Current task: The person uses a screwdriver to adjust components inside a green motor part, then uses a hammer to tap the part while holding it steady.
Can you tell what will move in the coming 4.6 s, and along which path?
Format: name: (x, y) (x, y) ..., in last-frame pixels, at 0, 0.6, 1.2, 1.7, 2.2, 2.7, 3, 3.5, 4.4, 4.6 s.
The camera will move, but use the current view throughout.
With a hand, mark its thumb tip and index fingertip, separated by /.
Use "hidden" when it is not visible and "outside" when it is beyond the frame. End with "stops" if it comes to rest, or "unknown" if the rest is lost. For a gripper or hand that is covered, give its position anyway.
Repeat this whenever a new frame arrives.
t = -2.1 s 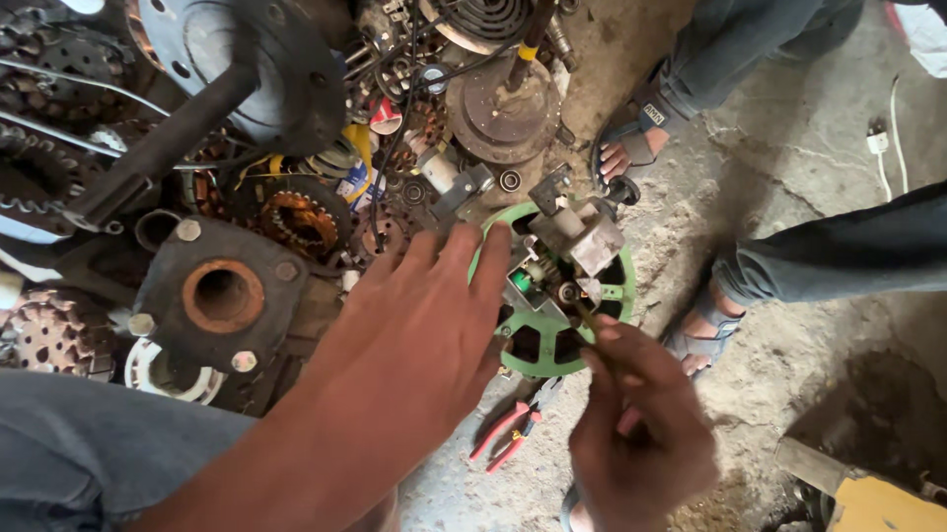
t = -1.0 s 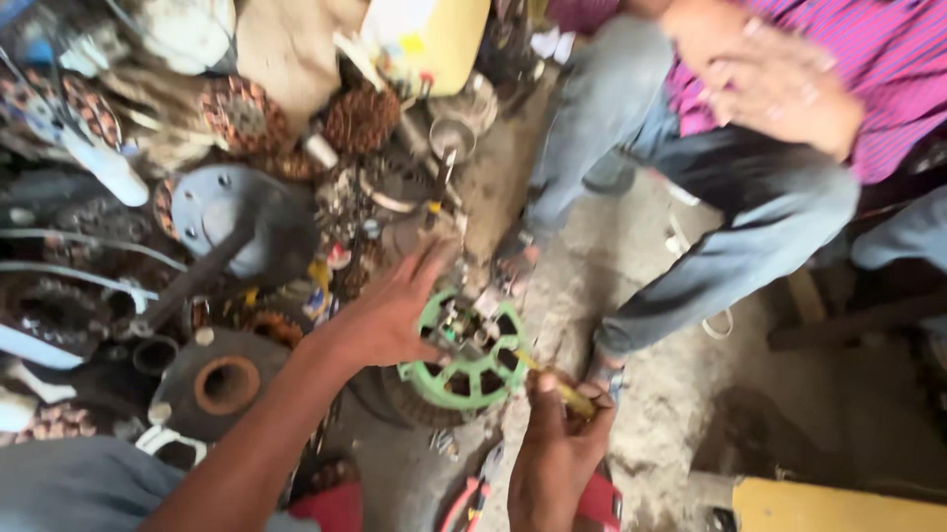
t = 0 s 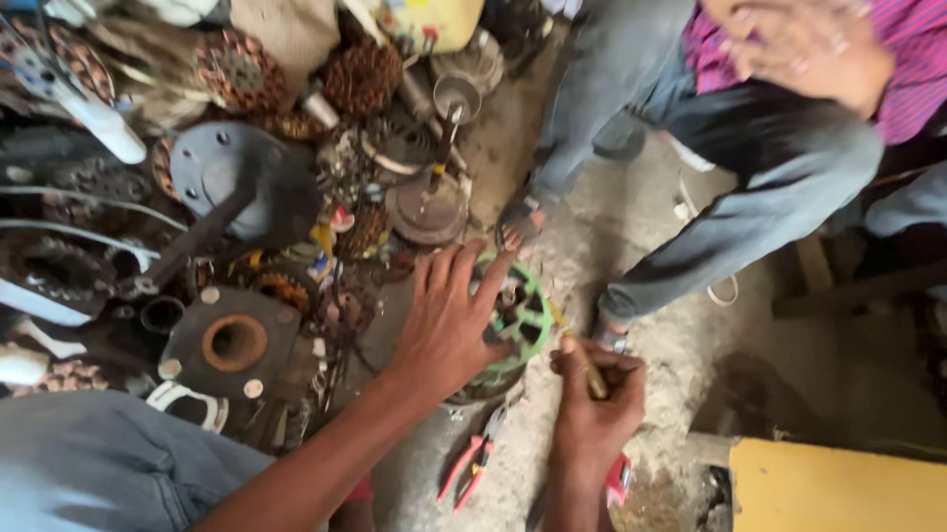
green fan motor: (496, 322) (511, 328) (516, 328) (519, 327) (523, 331) (521, 330) (520, 327) (519, 330) (528, 335) (530, 336)
yellow screwdriver: (580, 355) (549, 364) (530, 383) (520, 387) (527, 385) (530, 377) (521, 375) (520, 378) (516, 388) (516, 387)
left hand: (513, 349)/(505, 252) (529, 364)/(519, 280) (509, 362)/(527, 306) (501, 354)/(526, 304) (501, 376)/(537, 298) (503, 368)/(542, 301) (499, 373)/(543, 297) (512, 359)/(540, 303) (504, 363)/(531, 298) (507, 369)/(549, 305)
right hand: (570, 346)/(588, 357) (540, 354)/(552, 342) (522, 369)/(539, 369) (513, 377)/(524, 356) (515, 384)/(531, 363) (523, 372)/(527, 356) (512, 379)/(524, 357) (510, 381)/(530, 361) (510, 387)/(525, 385) (507, 388)/(524, 384)

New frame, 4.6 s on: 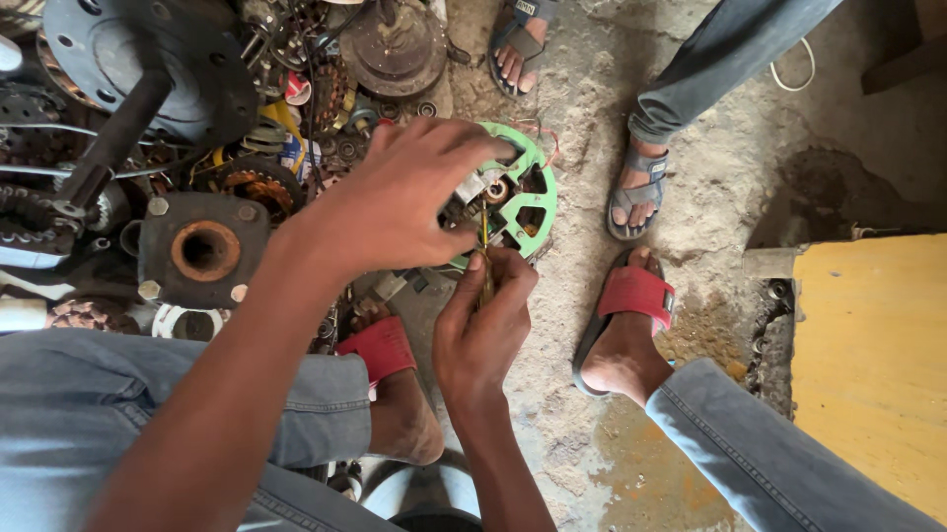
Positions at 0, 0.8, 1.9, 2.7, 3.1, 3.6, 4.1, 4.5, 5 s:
yellow screwdriver: (485, 257) (487, 266) (512, 250) (486, 239) (491, 245) (482, 235) stops
left hand: (469, 239)/(504, 149) (497, 220)/(506, 177) (480, 214)/(514, 175) (474, 204)/(500, 175) (476, 218)/(500, 180) (475, 209)/(503, 175) (478, 208)/(507, 177) (474, 209)/(506, 171) (482, 203)/(490, 157)
right hand: (474, 260)/(496, 252) (476, 262)/(498, 246) (507, 246)/(508, 237) (482, 249)/(489, 221) (484, 248)/(490, 225) (485, 239)/(484, 216) (483, 246)/(485, 224) (486, 249)/(490, 215) (475, 245)/(486, 222)

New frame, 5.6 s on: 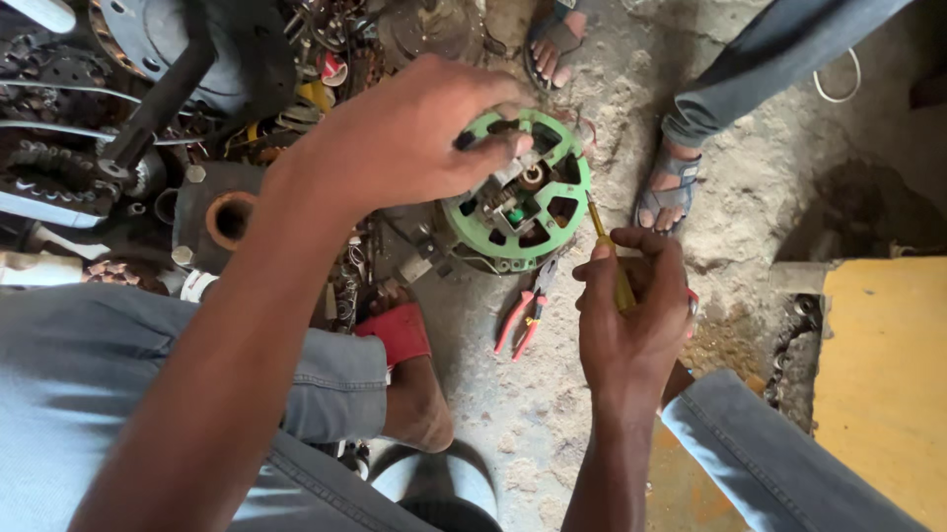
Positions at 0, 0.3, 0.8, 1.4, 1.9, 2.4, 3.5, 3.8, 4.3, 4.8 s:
green fan motor: (518, 186) (515, 185) (511, 185) (496, 187) (495, 191) (495, 191) (494, 162) (507, 158) (527, 169) (535, 194)
yellow screwdriver: (610, 254) (587, 240) (558, 241) (549, 240) (631, 260) (663, 253) (598, 226) (605, 222) (607, 223) hidden
left hand: (507, 154)/(516, 117) (480, 197)/(506, 149) (487, 200)/(512, 147) (470, 198)/(488, 161) (482, 113)/(480, 105) (432, 263)/(415, 152) (423, 239)/(412, 202) (430, 257)/(416, 210) (450, 230)/(411, 196) (457, 233)/(419, 186)
right hand: (602, 252)/(618, 240) (575, 248)/(605, 227) (566, 236)/(578, 231) (542, 229)/(554, 229) (603, 248)/(622, 235) (631, 243)/(630, 230) (591, 200)/(601, 204) (596, 201)/(611, 203) (603, 207)/(597, 209) (609, 211)/(603, 212)

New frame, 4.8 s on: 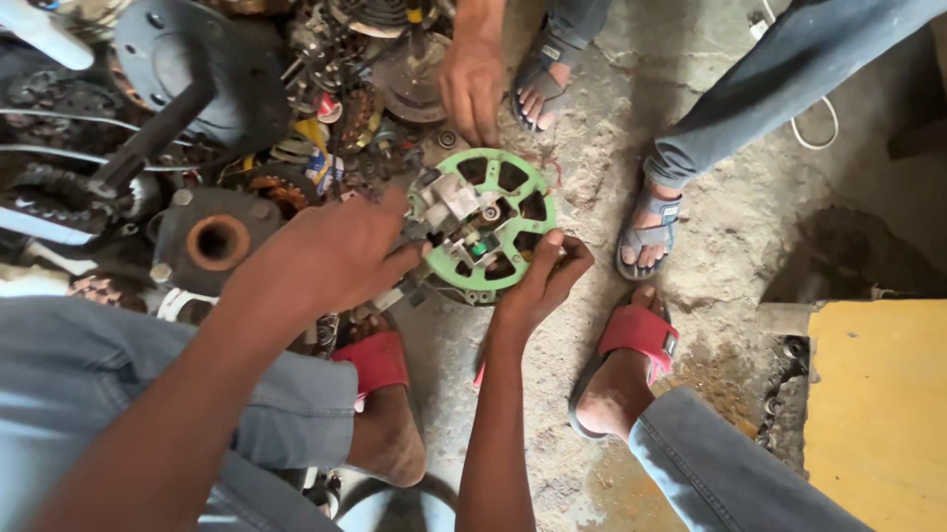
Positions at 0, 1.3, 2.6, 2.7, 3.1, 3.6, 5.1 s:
green fan motor: (482, 219) (456, 220) (471, 220) (469, 220) (464, 227) stops
yellow screwdriver: hidden (545, 257) (493, 268) (479, 269) (520, 227) (487, 220) (530, 297)
left hand: (413, 252)/(382, 210) (403, 255)/(378, 201) (414, 255)/(383, 189) (409, 259)/(379, 186) (407, 260)/(377, 219) (409, 257)/(379, 215) (394, 307)/(381, 263)
right hand: (558, 239)/(556, 241) (608, 232)/(580, 253) (493, 249)/(501, 253) (460, 257)/(473, 252) (539, 226)/(545, 214) (532, 201)/(538, 203) (551, 268)/(551, 271)

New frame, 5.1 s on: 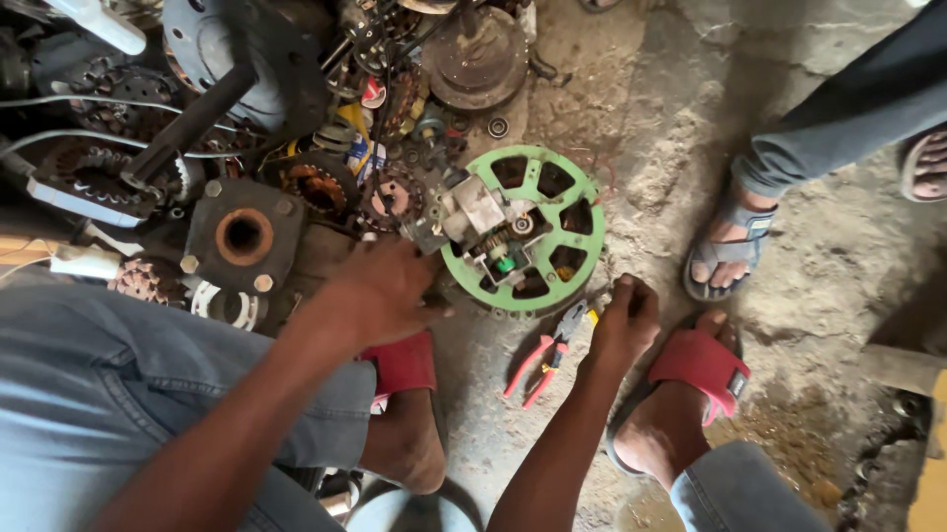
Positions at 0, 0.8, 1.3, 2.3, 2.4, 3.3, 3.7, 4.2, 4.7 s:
green fan motor: (519, 231) (516, 247) (598, 274) (616, 293) (610, 296) (531, 248) (533, 244) (502, 262) (478, 113)
yellow screwdriver: (598, 310) (596, 367) stops
left hand: (442, 317)/(432, 266) (454, 299)/(455, 256) (494, 299)/(502, 257) (520, 306)/(515, 274) (512, 305)/(511, 273) (546, 289)/(526, 188) (553, 262)/(495, 179) (492, 278)/(473, 142) (593, 242)/(678, 150)
right hand: (627, 279)/(626, 281) (611, 225)/(576, 188) (728, 306)/(722, 229) (722, 293)/(696, 279) (709, 284)/(686, 274) (632, 198)/(621, 195) (623, 240)/(621, 198) (772, 302)/(705, 261) unknown

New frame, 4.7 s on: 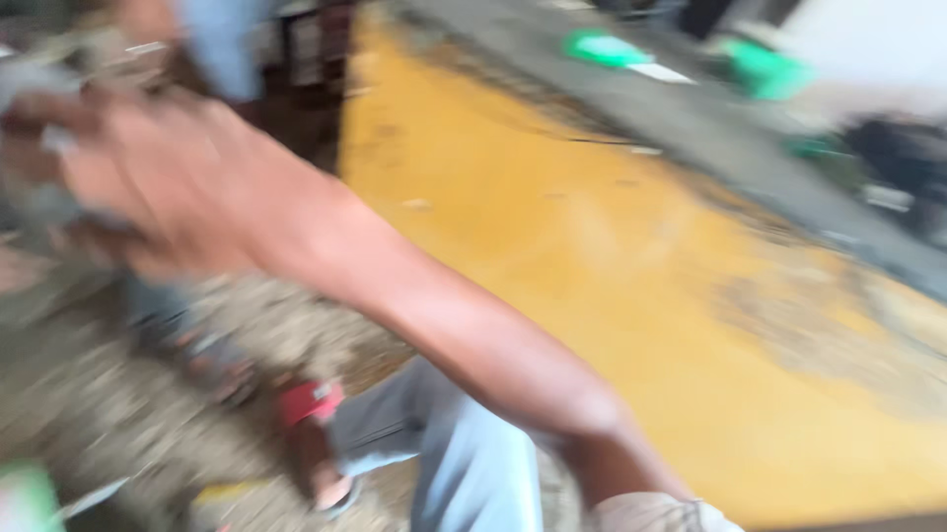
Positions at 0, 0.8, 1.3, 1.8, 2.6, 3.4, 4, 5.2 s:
green fan motor: (21, 502) outside outside (150, 466) (140, 474) (133, 485) (130, 497) (136, 489)
black-handled hammer: hidden (874, 253) (623, 262) (280, 273) (383, 428) (356, 439) (332, 495) (425, 394)
left hand: (193, 435)/(177, 359) (241, 379)/(223, 318) (175, 392)/(156, 325) (116, 481)/(86, 417) (143, 517)/(116, 406) (144, 523)/(128, 426) (146, 529)/(133, 424) (151, 515)/(128, 419)
right hand: (51, 224)/outside (889, 283)/(901, 255) (808, 312)/(818, 287) (321, 288)/(283, 255) (370, 382)/(376, 397) (328, 390)/(342, 409) (289, 453)/(304, 474) (405, 359)/(416, 367)

